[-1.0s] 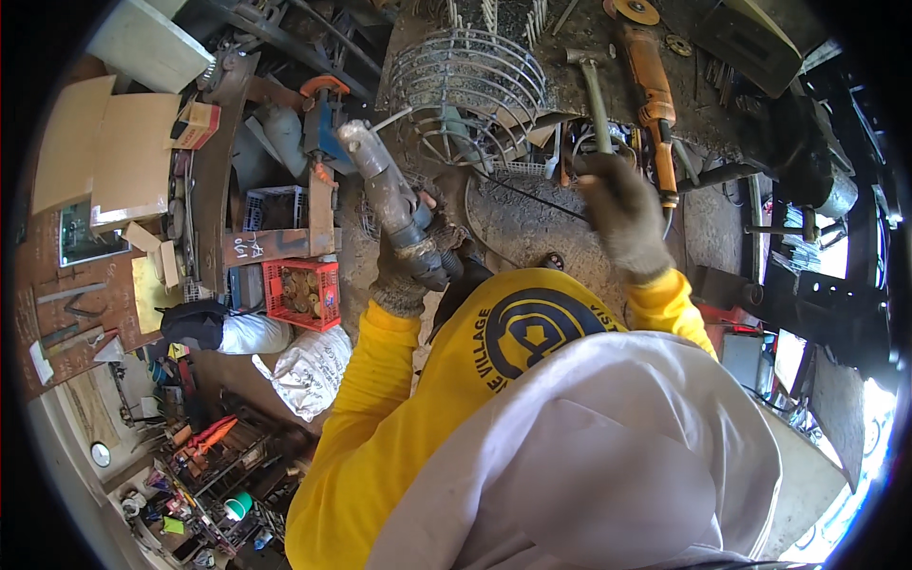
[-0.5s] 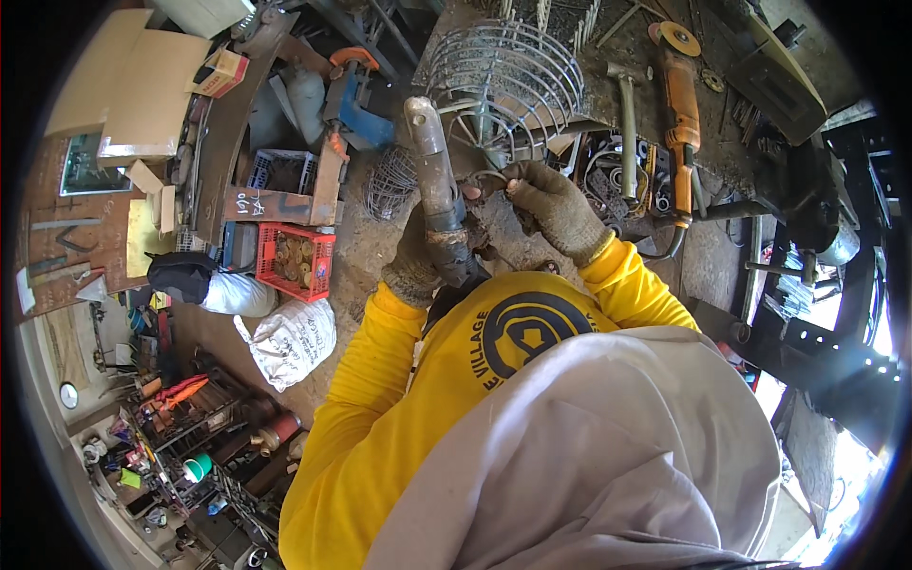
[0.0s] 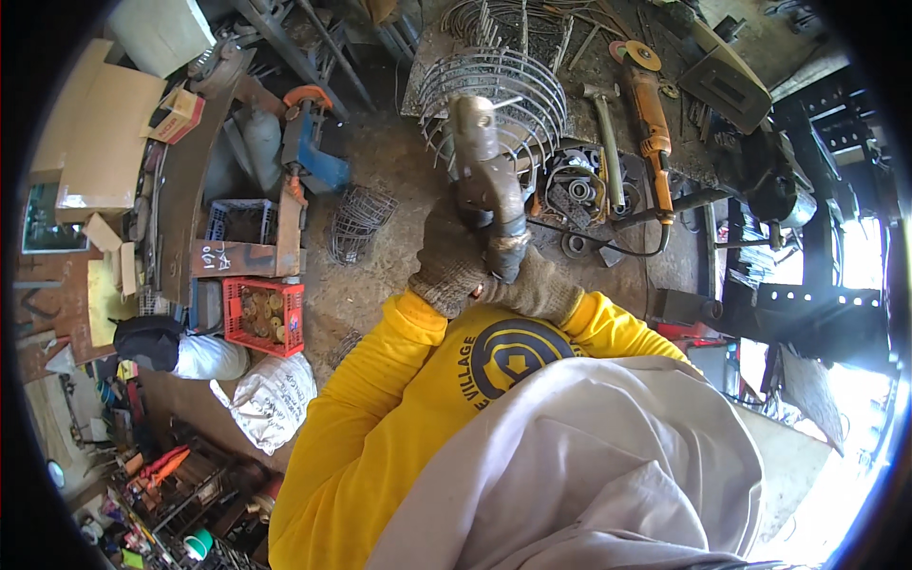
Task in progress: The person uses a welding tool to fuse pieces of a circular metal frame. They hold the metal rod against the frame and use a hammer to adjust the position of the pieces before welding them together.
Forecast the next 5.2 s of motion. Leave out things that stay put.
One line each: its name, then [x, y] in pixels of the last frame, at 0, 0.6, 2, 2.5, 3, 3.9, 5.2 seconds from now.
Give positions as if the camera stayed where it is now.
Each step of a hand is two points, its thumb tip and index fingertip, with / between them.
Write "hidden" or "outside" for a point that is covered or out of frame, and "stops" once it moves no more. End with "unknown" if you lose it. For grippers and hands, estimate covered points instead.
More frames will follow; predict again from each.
welding electrode holder: [489, 182] [566, 198] [644, 252] [631, 243] [622, 244] [622, 241] [604, 217]
small curved metal rod: [476, 220] [451, 248] [491, 158] [482, 138] [486, 147] stops
left hand: [513, 225]/[491, 186] [413, 271]/[417, 257] [472, 185]/[476, 193] [465, 176]/[469, 176] stops
right hand: [473, 284]/[469, 239] [481, 263]/[488, 240] [594, 282]/[608, 267] [593, 287]/[604, 259] [590, 298]/[599, 267] [591, 302]/[596, 268] [576, 278]/[585, 247]

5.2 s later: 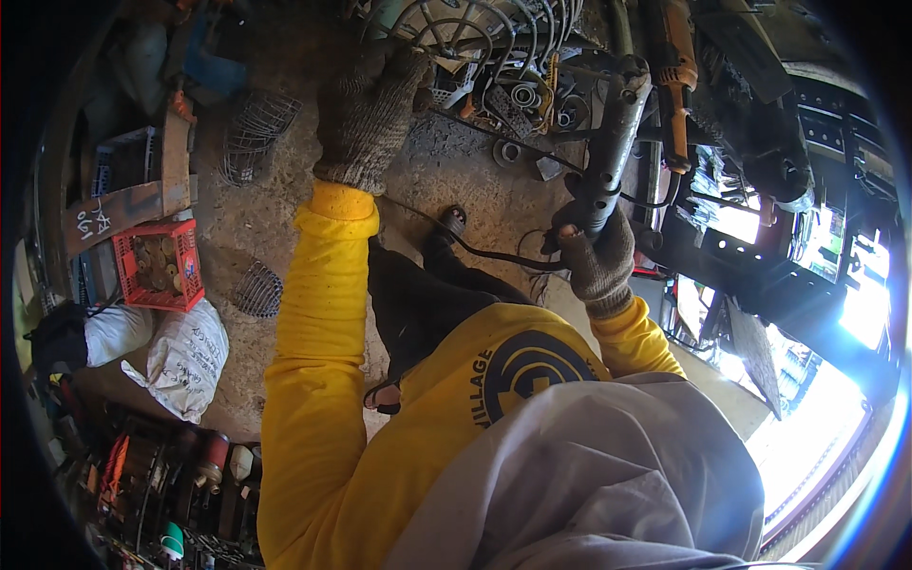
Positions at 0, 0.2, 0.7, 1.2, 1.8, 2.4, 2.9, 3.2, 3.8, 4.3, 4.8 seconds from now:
welding electrode holder: [611, 150] [612, 149] [612, 144] [572, 101] [569, 99] [560, 97] [557, 95] [553, 93] [554, 92] [551, 89] [548, 88]
right hand: [564, 225]/[573, 181] [565, 226]/[573, 181] [561, 220]/[569, 191] [543, 179]/[553, 158] [539, 174]/[552, 151] [531, 173]/[547, 150] [530, 171]/[547, 145] [527, 170]/[546, 145] [527, 171]/[545, 143] [526, 169]/[546, 139] [523, 168]/[543, 135]

